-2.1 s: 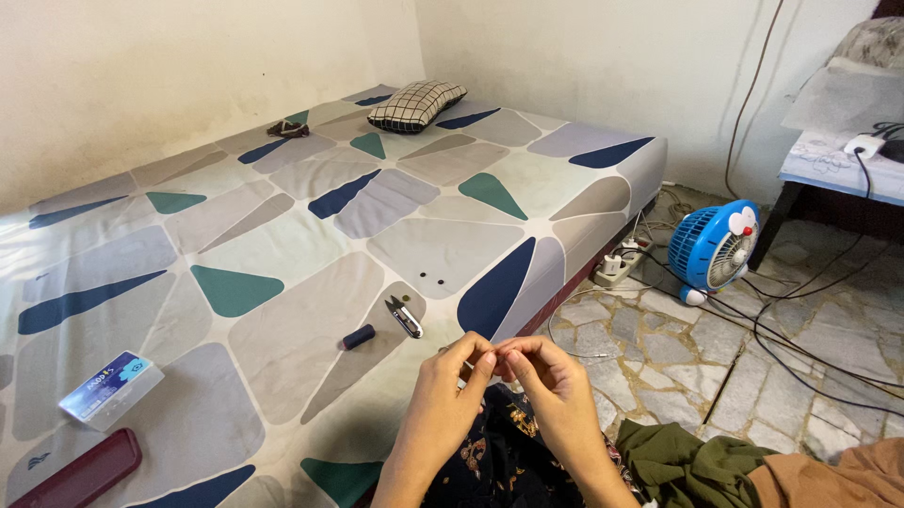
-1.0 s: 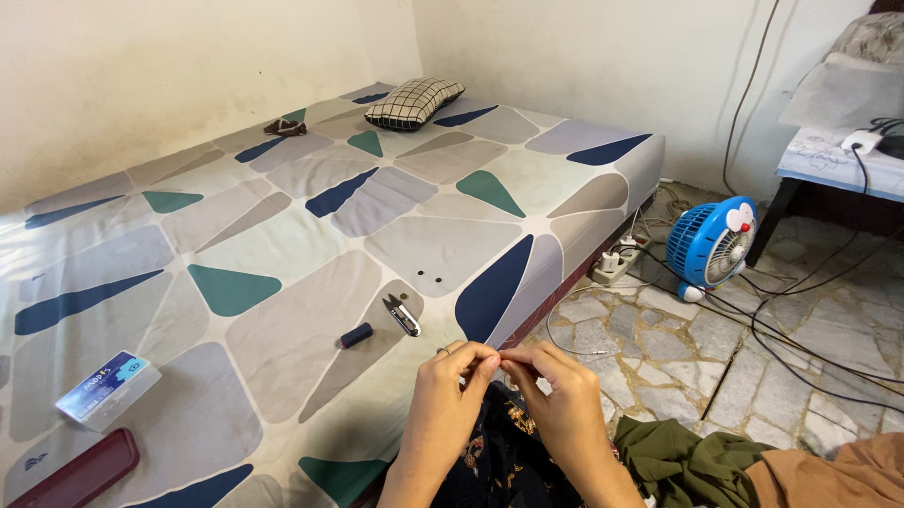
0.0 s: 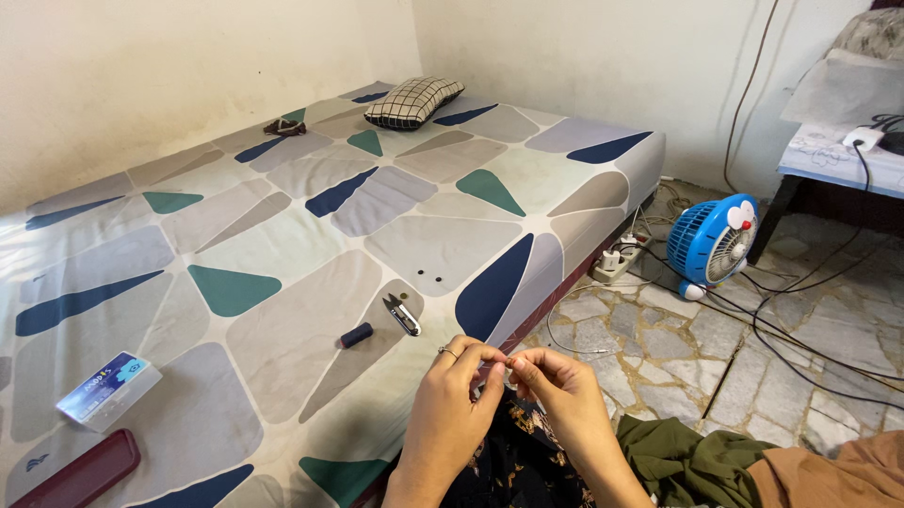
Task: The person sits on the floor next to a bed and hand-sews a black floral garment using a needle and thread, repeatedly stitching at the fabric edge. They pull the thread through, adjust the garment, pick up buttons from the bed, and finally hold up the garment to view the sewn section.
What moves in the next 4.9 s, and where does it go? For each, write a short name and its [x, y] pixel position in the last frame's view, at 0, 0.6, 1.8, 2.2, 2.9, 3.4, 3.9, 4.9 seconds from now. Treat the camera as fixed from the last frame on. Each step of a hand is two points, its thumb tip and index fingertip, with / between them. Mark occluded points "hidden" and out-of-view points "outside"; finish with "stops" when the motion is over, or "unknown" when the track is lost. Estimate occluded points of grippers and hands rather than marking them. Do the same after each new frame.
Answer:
black floral garment: [511, 457] [511, 457] [511, 457] [511, 457] [536, 476] [521, 437] [524, 446] [578, 432]
sewing needle with thread: [508, 361] [503, 358] [712, 301] [714, 316] [573, 423] [601, 362] [606, 335] [684, 239]
left hand: [502, 369]/[498, 364] [498, 359]/[494, 359] [426, 378]/[410, 400] [378, 359]/[378, 375] [483, 408]/[488, 369] [460, 340]/[451, 355] [435, 366]/[432, 383] [458, 382]/[461, 382]
right hand: [517, 363]/[508, 368] [513, 365]/[505, 356] [712, 333]/[722, 307] [724, 339]/[723, 314] [570, 430]/[564, 424] [609, 358]/[598, 367] [612, 333]/[600, 343] [695, 232]/[683, 237]

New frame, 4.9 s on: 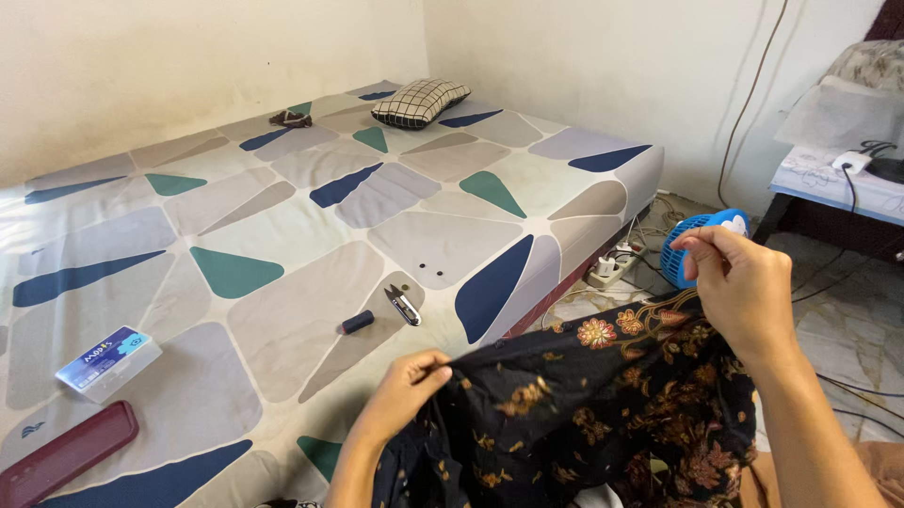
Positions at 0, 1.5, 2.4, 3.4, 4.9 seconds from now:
black floral garment: [572, 416] [551, 460] [490, 440] [469, 398] [500, 436]
sewing needle with thread: [678, 244] [554, 329] [500, 330] [451, 289] [499, 324]
small black button: [439, 272] [439, 272] [439, 272] [447, 288] [492, 324]
left hand: [454, 373]/[456, 374] [532, 410]/[535, 411] [453, 389]/[460, 386] [441, 290]/[437, 292] [483, 335]/[486, 338]
right hand: [689, 238]/[678, 243] [557, 329]/[547, 346] [501, 327]/[501, 330] [456, 295]/[450, 283] [505, 325]/[497, 322]

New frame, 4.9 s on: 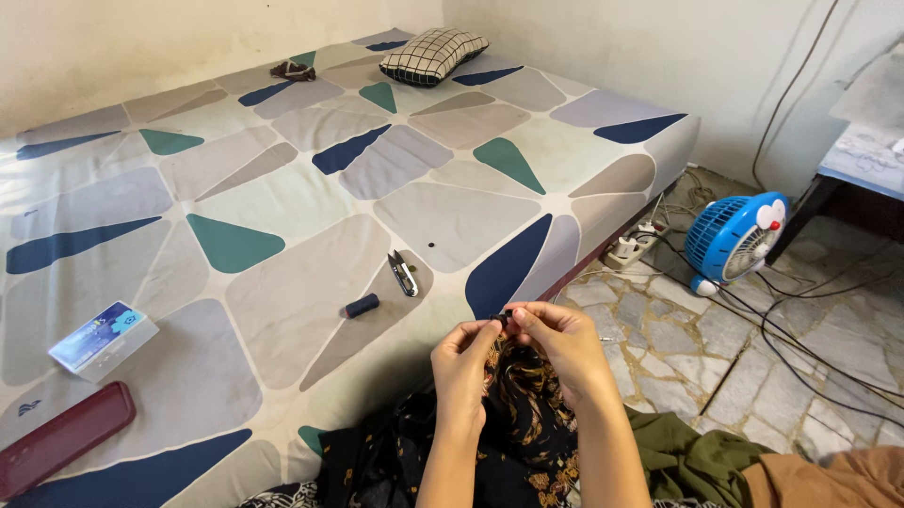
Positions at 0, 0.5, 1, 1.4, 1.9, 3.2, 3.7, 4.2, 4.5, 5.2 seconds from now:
black floral garment: [508, 430] [504, 458] [510, 459] [506, 457] [508, 457] [508, 448] [504, 450] [504, 442] [509, 448] [509, 448]
sewing needle with thread: [511, 312] [502, 329] [502, 332] [503, 333] [506, 330] [533, 311] [867, 180] [514, 336] [525, 347] [529, 347]
small black button: [506, 315] [499, 336] [499, 341] [501, 343] [502, 344] [508, 352] [501, 359] [515, 349] hidden hidden
left hand: [495, 324]/[497, 326] [491, 337]/[495, 337] [491, 341]/[502, 341] [494, 343]/[506, 341] [497, 348]/[503, 342] [502, 348]/[506, 348] [498, 359]/[498, 355] [511, 354]/[510, 352] stops
right hand: [518, 313]/[509, 309] [507, 329]/[500, 330] [509, 333]/[500, 333] [510, 335]/[504, 329] [513, 331]/[507, 327] [541, 324]/[532, 309] [837, 196]/[852, 185] [521, 337]/[511, 338] [535, 347]/[526, 349] [541, 349]/[531, 351]

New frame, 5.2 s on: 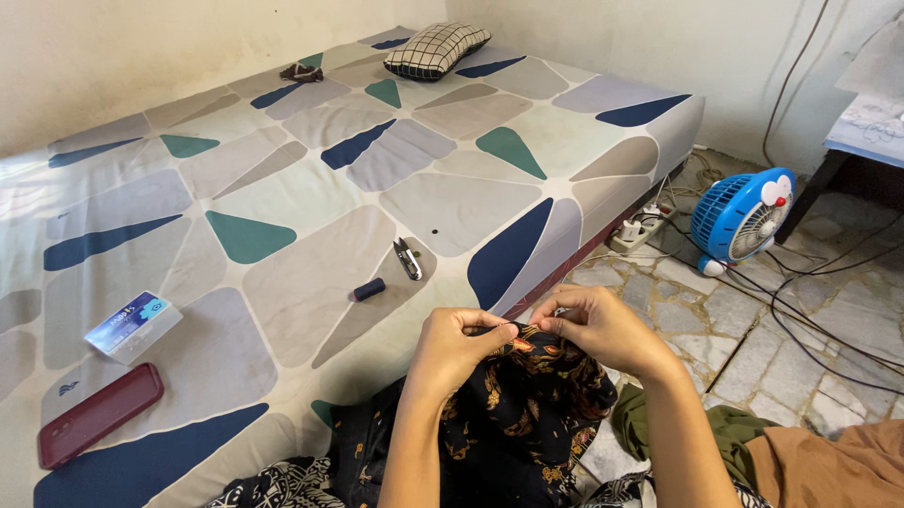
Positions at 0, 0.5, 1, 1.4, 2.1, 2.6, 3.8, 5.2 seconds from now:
black floral garment: [511, 421] [510, 419] [509, 422] [510, 421] [508, 422] [512, 407] [508, 399] [521, 410]
sewing needle with thread: [530, 325] [530, 326] [527, 330] [526, 329] [499, 317] [491, 274] [687, 110] [528, 315]
left hand: [514, 330]/[511, 332] [512, 330]/[511, 333] [511, 333]/[514, 335] [511, 334]/[515, 337] [505, 323]/[509, 331] [498, 330]/[500, 338] [499, 314]/[502, 320] [517, 315]/[521, 313]
right hand: [541, 326]/[532, 328] [540, 328]/[533, 329] [537, 333]/[528, 335] [534, 333]/[525, 332] [508, 323]/[509, 317] [493, 279]/[500, 283] [682, 107]/[685, 110] [534, 323]/[534, 315]

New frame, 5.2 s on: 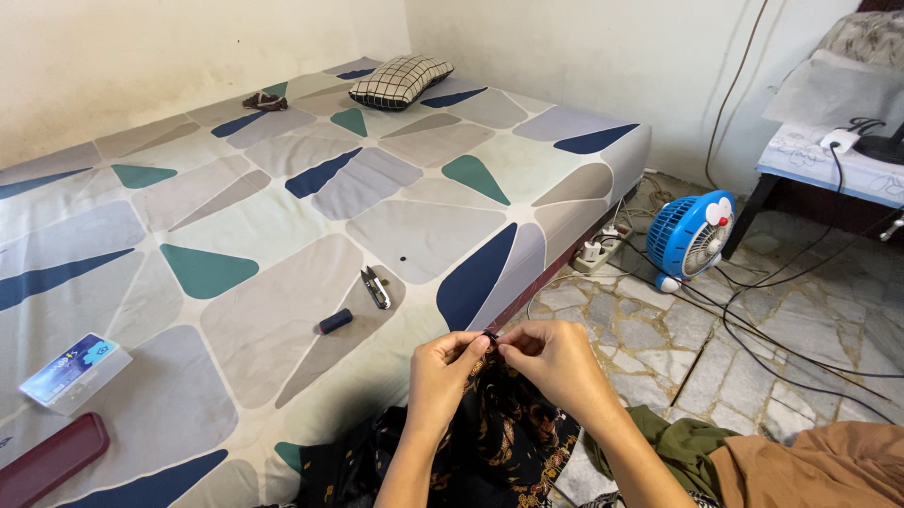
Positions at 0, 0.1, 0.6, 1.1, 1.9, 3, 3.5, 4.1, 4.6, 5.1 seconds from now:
sewing needle with thread: [497, 340] [497, 341] [498, 341] [498, 345] [494, 342] [489, 336] hidden hidden [511, 340] [517, 336]
left hand: [486, 340]/[491, 338] [487, 339]/[492, 337] [490, 341]/[491, 339] [493, 349]/[487, 340] [488, 352]/[489, 348] [492, 352]/[490, 348] [501, 352]/[500, 350] [507, 362]/[504, 357] [504, 364]/[510, 345] [499, 352]/[512, 346]
right hand: [503, 347]/[504, 340] [504, 349]/[503, 341] [504, 350]/[505, 346] [501, 351]/[501, 358] [492, 339]/[486, 351] [485, 317]/[483, 330] [491, 331]/[482, 337] [524, 356]/[524, 364] [514, 338]/[508, 341] [525, 334]/[522, 337]

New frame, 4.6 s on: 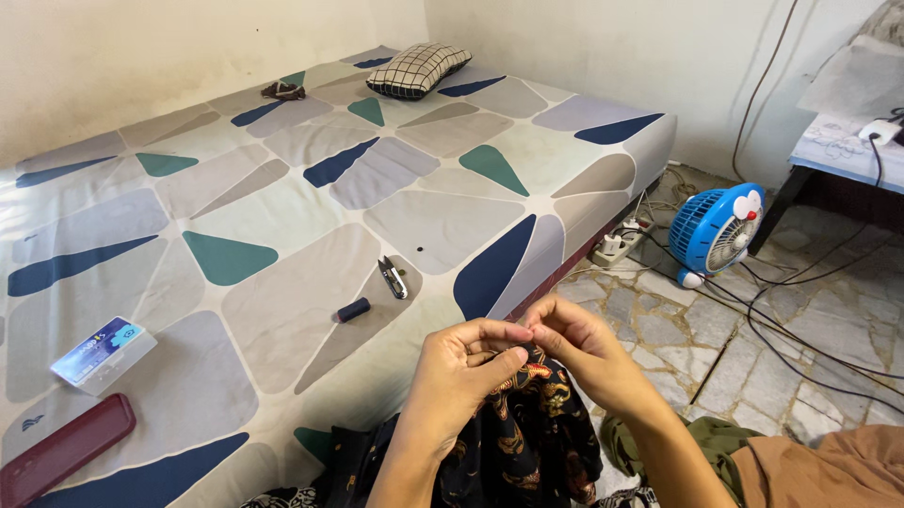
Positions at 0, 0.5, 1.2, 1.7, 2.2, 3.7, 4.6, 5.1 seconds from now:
sewing needle with thread: [530, 333] [535, 329] [565, 315] [601, 371] [698, 323] [529, 363] stops
left hand: [523, 356]/[528, 337] [518, 345]/[531, 339] [538, 382]/[542, 363] [527, 398]/[536, 372] [514, 413]/[519, 396] [520, 366]/[525, 356] stops
right hand: [533, 331]/[527, 333] [543, 327]/[540, 330] [568, 299]/[562, 302] [624, 342]/[610, 343] [726, 298]/[721, 298] [535, 366]/[532, 367] [534, 368]/[527, 367] [532, 370]/[525, 371]

